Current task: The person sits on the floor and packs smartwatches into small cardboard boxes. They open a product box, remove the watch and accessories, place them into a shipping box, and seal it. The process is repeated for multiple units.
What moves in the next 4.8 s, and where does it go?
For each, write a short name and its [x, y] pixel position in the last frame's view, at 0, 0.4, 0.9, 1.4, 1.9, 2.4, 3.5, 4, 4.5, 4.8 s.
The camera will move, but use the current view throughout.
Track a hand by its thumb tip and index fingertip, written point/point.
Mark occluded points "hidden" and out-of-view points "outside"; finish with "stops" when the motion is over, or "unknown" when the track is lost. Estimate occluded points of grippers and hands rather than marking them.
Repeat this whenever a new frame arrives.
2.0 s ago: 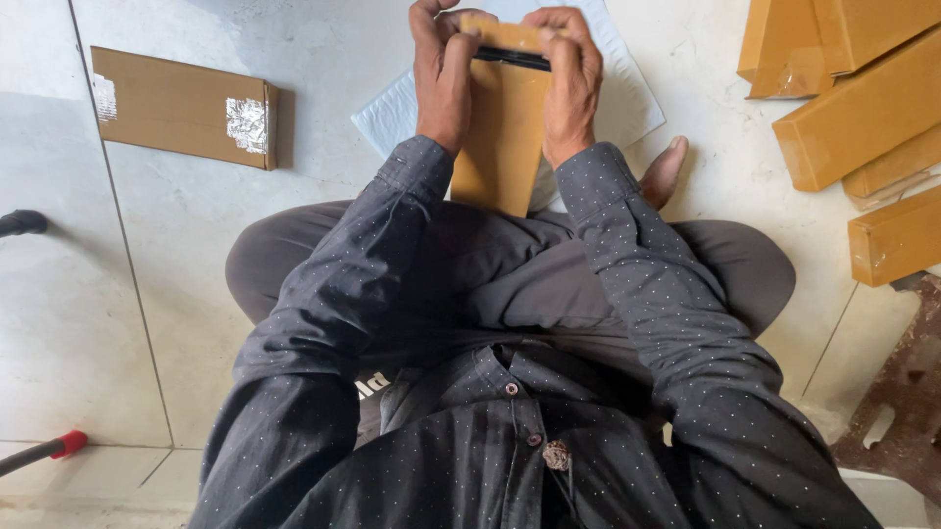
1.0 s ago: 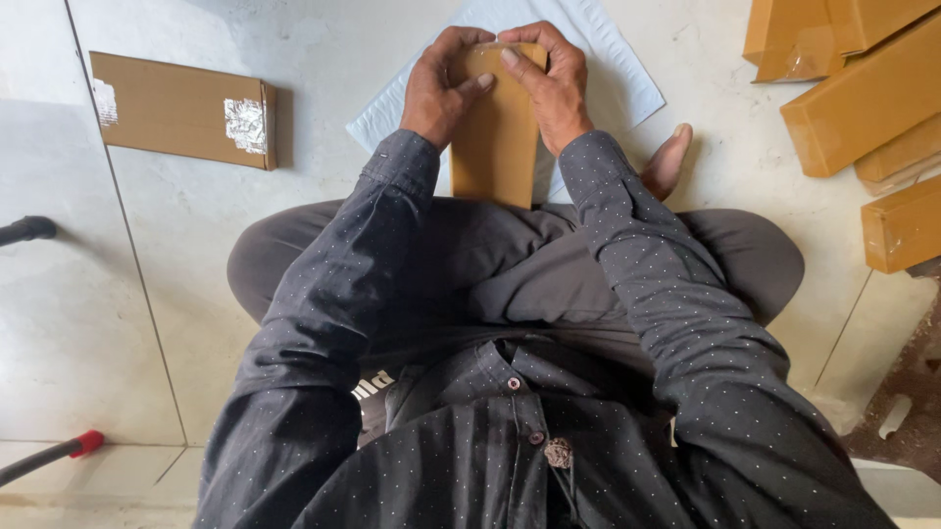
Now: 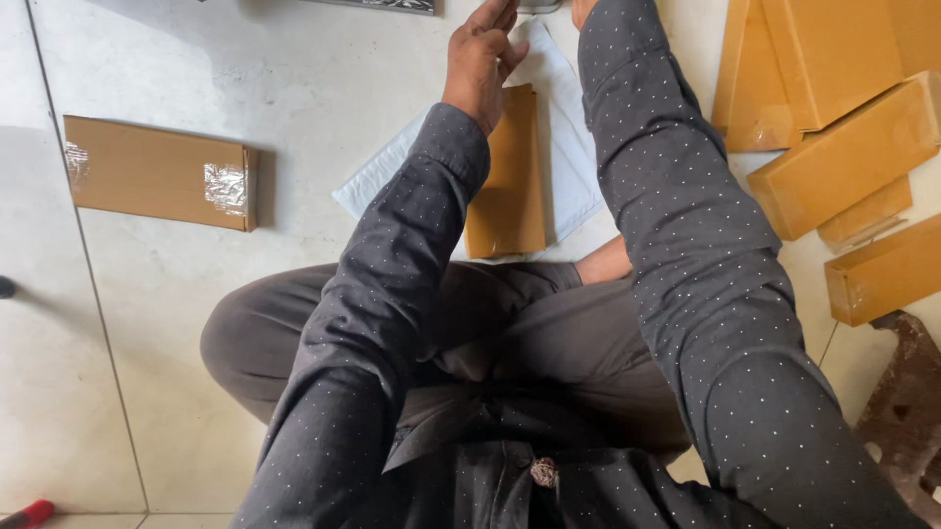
brown cardboard box: [504, 173] [504, 173] [504, 173] [504, 173] [497, 149] [505, 149] [517, 190] [517, 199] [526, 209] [496, 155]
strip of clear tape: hidden [531, 8] [529, 2] [513, 34] [499, 62] hidden hidden hidden hidden hidden
left hand: [503, 51]/outside [494, 22]/outside outside unknown
right hand: outside outside outside/[543, 14] [536, 19]/[542, 16] [495, 73]/[530, 52] [501, 93]/[561, 86] [552, 135]/[534, 143] [547, 174]/[547, 181] [594, 180]/[554, 183] [601, 158]/[610, 137]

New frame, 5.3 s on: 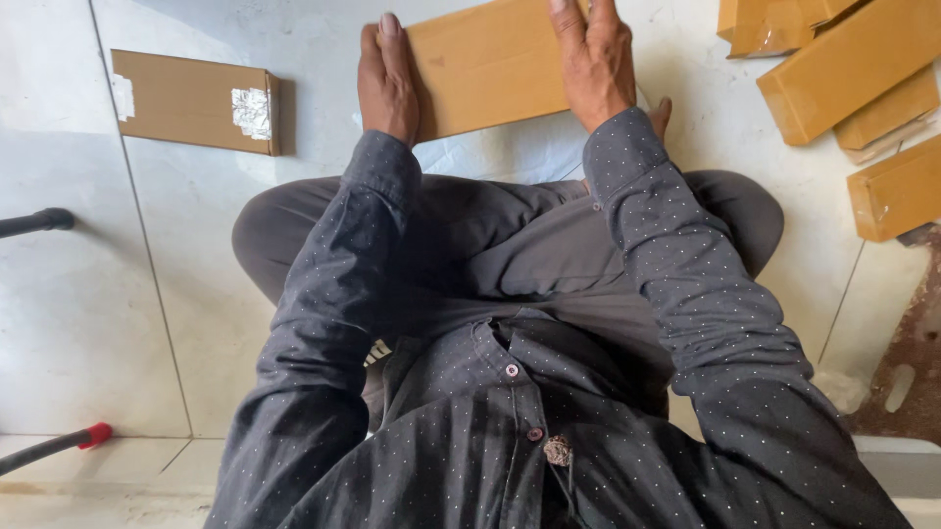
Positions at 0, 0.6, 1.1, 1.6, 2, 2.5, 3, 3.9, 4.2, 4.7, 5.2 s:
brown cardboard box: [488, 66] [490, 71] [498, 19] [499, 10] [489, 14] outside [502, 5] [501, 5] [500, 2] outside outside
light blue padded mailer: [500, 140] [500, 140] [491, 46] outside stops
left hand: [388, 22]/[400, 30] [454, 69]/[392, 68] [468, 8]/outside [460, 14]/outside outside outside outside outside outside outside outside
right hand: outside [519, 49]/outside [518, 11]/outside outside outside outside outside outside outside outside outside

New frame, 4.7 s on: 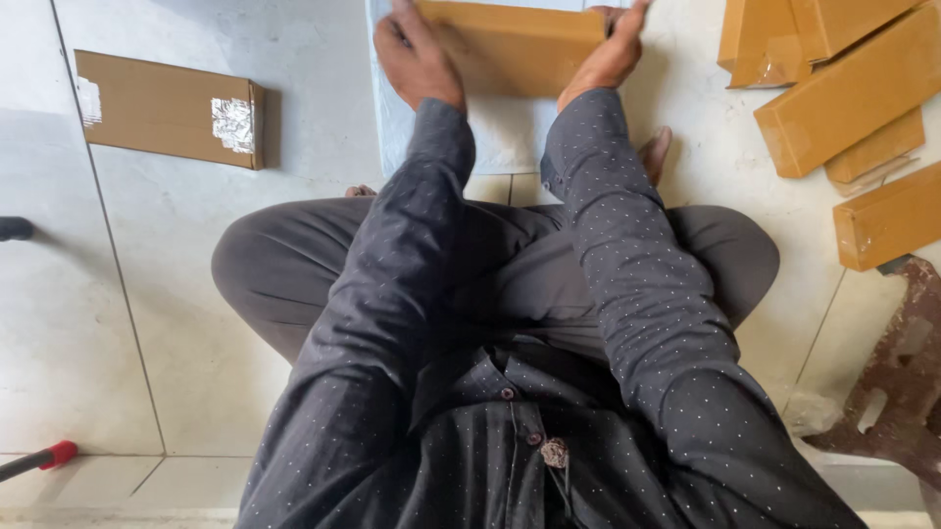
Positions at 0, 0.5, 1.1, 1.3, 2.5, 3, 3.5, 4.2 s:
brown cardboard box: [512, 47] [503, 41] [504, 46] [506, 49] [495, 53] [502, 41] [515, 30] [475, 33]
left hand: [407, 8]/[411, 5] [474, 32]/[445, 0] [480, 35]/[404, 5] [468, 31]/outside [444, 38]/[401, 21] [416, 25]/[409, 16] [419, 24]/[419, 10] [400, 30]/[399, 36]
right hand: outside/[594, 16] [494, 35]/outside [557, 16]/outside [555, 23]/[586, 2] [553, 63]/[588, 36] [593, 44]/[592, 39] [604, 43]/[602, 29] [555, 2]/outside

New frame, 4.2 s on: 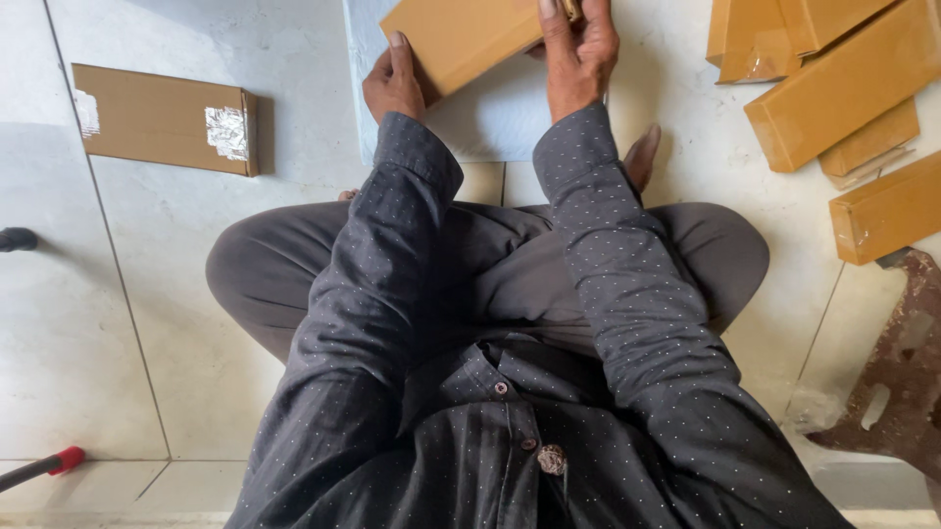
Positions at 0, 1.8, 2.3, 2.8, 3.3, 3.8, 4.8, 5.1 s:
brown cardboard box: [473, 32] [488, 60] [483, 54] [455, 91] [456, 131] [491, 105] [530, 129] [540, 127]
strip of clear tape: hidden hidden outside outside outside [552, 94] [571, 111] [566, 108]
left hand: [398, 30]/[397, 36] outside outside [478, 9]/outside [470, 47]/[445, 14] [518, 110]/[445, 31] [545, 136]/[486, 81] [547, 146]/[507, 93]

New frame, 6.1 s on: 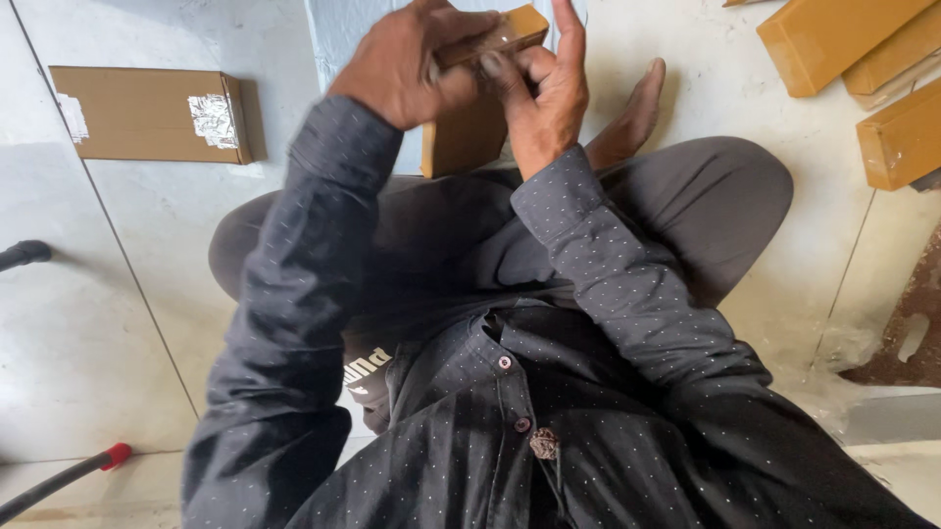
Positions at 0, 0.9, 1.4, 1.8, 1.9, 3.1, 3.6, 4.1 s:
brown cardboard box: [478, 88] [446, 50] [466, 23] [468, 26] [468, 27] [452, 49] [461, 38] [455, 39]
left hand: [465, 62]/[489, 6] outside outside outside outside outside outside outside
right hand: [489, 59]/outside [546, 21]/outside outside outside outside outside outside outside

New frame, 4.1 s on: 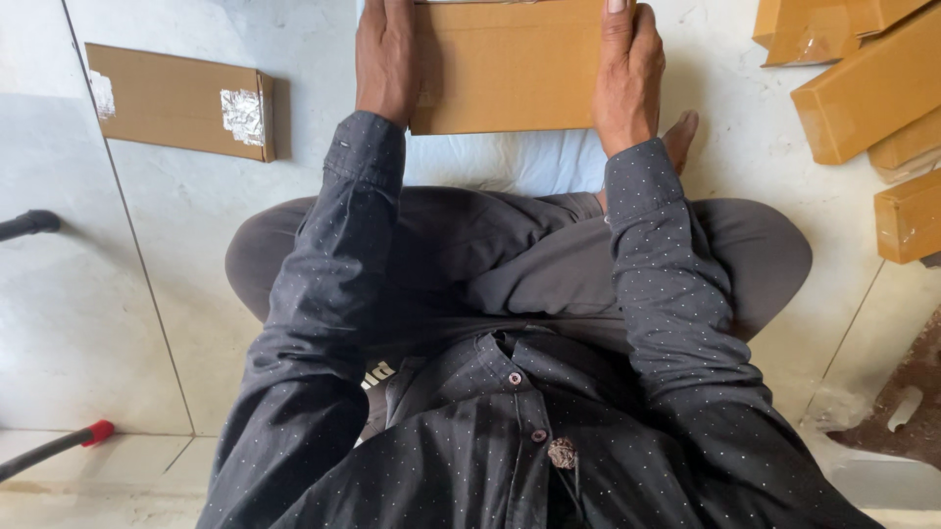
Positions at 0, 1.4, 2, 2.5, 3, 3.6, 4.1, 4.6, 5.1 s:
brown cardboard box: [507, 66] [500, 52] [496, 19] [497, 7] [502, 9] [488, 20] [481, 39] [493, 42] [483, 54]
left hand: outside outside/[444, 1] outside outside outside [384, 19]/[396, 30] [467, 11]/outside outside [440, 21]/[399, 26]
right hand: [617, 5]/[612, 21] [520, 19]/outside outside outside outside [607, 18]/[604, 26] [489, 26]/outside outside [497, 45]/[551, 6]

